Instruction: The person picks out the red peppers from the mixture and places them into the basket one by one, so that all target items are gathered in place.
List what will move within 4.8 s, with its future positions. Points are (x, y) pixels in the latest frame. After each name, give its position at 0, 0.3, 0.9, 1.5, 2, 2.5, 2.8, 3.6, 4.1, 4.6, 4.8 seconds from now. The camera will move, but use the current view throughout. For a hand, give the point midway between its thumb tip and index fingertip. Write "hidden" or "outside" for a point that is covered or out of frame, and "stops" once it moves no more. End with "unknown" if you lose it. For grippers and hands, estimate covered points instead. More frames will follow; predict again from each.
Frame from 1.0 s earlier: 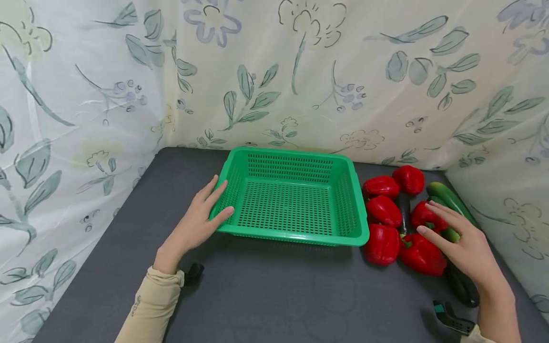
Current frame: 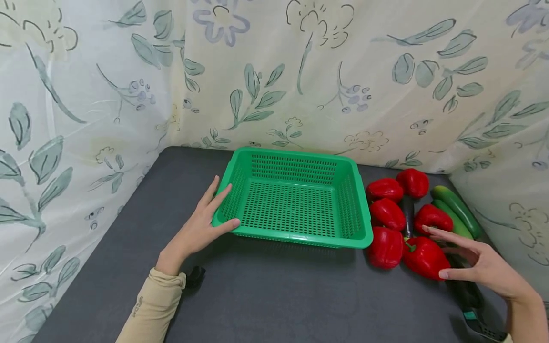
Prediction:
red bell pepper: (426, 258) (426, 258) (426, 258) (429, 253) (432, 248) (433, 242) (434, 236) (400, 211) (345, 195) (304, 162) (291, 156)
right hand: (435, 250) (431, 253) (429, 257) (435, 252) (440, 246) (443, 241) (443, 236) (415, 211) (355, 192) (312, 155) (298, 148)

